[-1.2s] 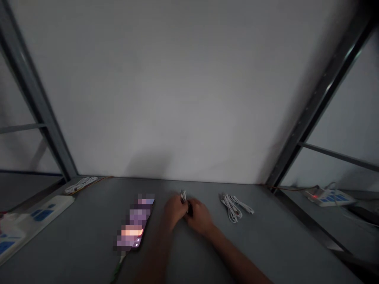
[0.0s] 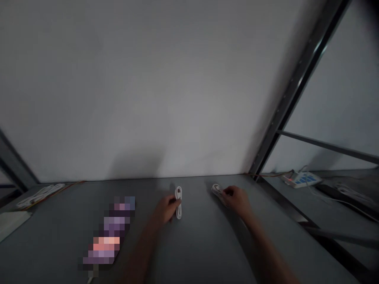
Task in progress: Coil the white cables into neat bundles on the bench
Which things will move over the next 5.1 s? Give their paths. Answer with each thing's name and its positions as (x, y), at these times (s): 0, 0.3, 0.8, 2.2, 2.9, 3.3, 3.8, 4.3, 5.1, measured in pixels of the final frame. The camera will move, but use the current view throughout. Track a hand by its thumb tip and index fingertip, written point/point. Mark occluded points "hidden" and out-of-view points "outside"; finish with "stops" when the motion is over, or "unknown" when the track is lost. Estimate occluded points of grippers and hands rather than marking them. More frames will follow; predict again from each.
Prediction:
white coiled cable: (179, 202) (182, 205) hidden (173, 203) hidden hidden (165, 197) hidden hidden
white coiled cable: (218, 190) (214, 189) (188, 206) (181, 208) (175, 197) (169, 192) (172, 195) (170, 197) (166, 200)
white coiled cable: (219, 201) (219, 201) (219, 201) (214, 196) (199, 200) (202, 201) (202, 201) (201, 203) (174, 207)
white coiled cable: (228, 198) (228, 198) (228, 198) (220, 192) (205, 196) (210, 191) (211, 193) (205, 196) (178, 199)
right hand: (223, 192)/(223, 195) (222, 187)/(220, 189) (192, 213)/(194, 213) (216, 197)/(222, 190) (199, 203)/(200, 196) (207, 195)/(209, 193) (209, 194)/(209, 194) (204, 195)/(204, 189) (173, 222)/(169, 202)

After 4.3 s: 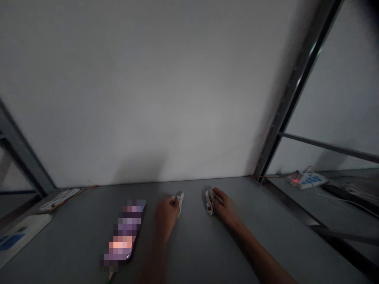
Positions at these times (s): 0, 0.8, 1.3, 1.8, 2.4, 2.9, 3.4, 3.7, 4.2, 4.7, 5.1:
white coiled cable: (178, 198) (175, 201) (179, 195) (182, 190) stops
white coiled cable: (208, 203) (182, 207) (175, 200) (192, 208) (193, 211) (191, 209) (192, 206) (193, 207) (193, 207) (193, 209) (196, 212)
white coiled cable: (211, 196) (186, 199) (182, 195) (188, 190) stops
right hand: (211, 195)/(210, 189) (183, 221)/(178, 202) (179, 206)/(177, 196) (191, 205)/(190, 213) (196, 213)/(196, 218) (197, 210)/(195, 217) (193, 209)/(195, 214) (194, 209)/(197, 213) (196, 207)/(196, 210) (198, 208)/(197, 211) (199, 209)/(197, 211)

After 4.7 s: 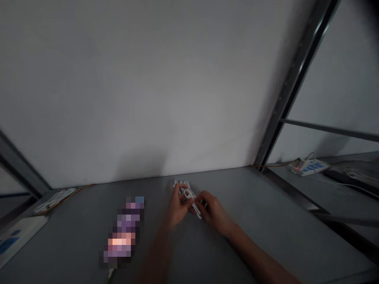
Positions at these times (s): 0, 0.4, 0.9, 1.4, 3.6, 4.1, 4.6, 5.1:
white coiled cable: (175, 185) (175, 185) (175, 185) (175, 185) hidden (183, 189) (179, 187) (174, 185)
white coiled cable: (193, 203) (196, 206) (195, 201) (197, 198) (184, 183) (197, 177) (193, 181) (191, 178)
left hand: (197, 197)/(188, 190) (196, 205)/(195, 203) (191, 200)/(192, 200) (191, 201)/(191, 202) unknown
right hand: (198, 202)/(196, 205) (199, 202)/(197, 205) (197, 197)/(199, 202) (199, 196)/(204, 198) (181, 184)/(181, 191) (195, 179)/(193, 178) (192, 185)/(190, 191) (185, 185)/(183, 187)

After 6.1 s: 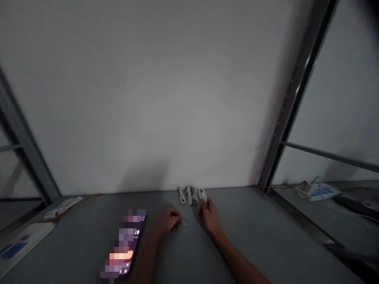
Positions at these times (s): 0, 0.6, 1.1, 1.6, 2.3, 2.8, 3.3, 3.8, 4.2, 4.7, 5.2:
white coiled cable: (203, 196) (197, 200) (193, 216) (192, 219) (196, 214) (198, 215) (197, 215) (194, 215) (197, 212) stops
left hand: (182, 214)/(179, 220) (172, 212)/(175, 211) (194, 212)/(191, 209) (198, 216)/(194, 215) (198, 210)/(190, 210) (199, 208)/(195, 214) (200, 213)/(199, 218) (196, 214)/(197, 215) (200, 218)/(198, 217) (200, 218)/(196, 213) (197, 217)/(198, 216)
right hand: (201, 197)/(202, 206) (198, 203)/(200, 210) (193, 213)/(190, 225) (193, 219)/(194, 211) (192, 212)/(196, 211) (197, 211)/(199, 209) (198, 209)/(200, 207) (196, 211)/(195, 210) (199, 215)/(196, 216) (200, 217)/(196, 218) (195, 215)/(194, 217)

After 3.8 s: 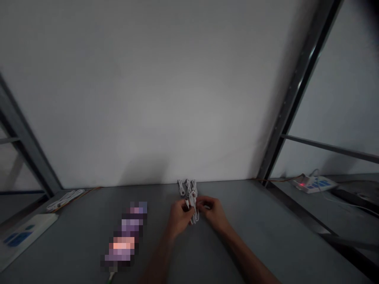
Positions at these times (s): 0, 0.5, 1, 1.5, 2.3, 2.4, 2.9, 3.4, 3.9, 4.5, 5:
right hand: (195, 204)/(194, 203) (198, 208)/(195, 209) (199, 210)/(195, 211) (194, 208)/(193, 210) (195, 205)/(195, 215) (195, 205)/(195, 215) (195, 206)/(196, 213) (197, 211)/(198, 210) (195, 208)/(198, 210) (198, 206)/(202, 205) (197, 214)/(200, 217)

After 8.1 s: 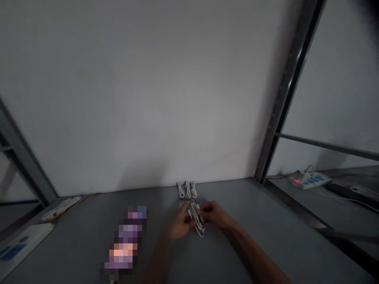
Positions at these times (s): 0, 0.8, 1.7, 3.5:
white coiled cable: (197, 219) (192, 209) (197, 213) (191, 217)
left hand: (201, 223)/(195, 203) (197, 216)/(195, 212) (190, 205)/(194, 206) (186, 196)/(190, 214)
right hand: (196, 211)/(200, 217) (194, 214)/(193, 219) (199, 207)/(197, 210) (190, 209)/(191, 223)

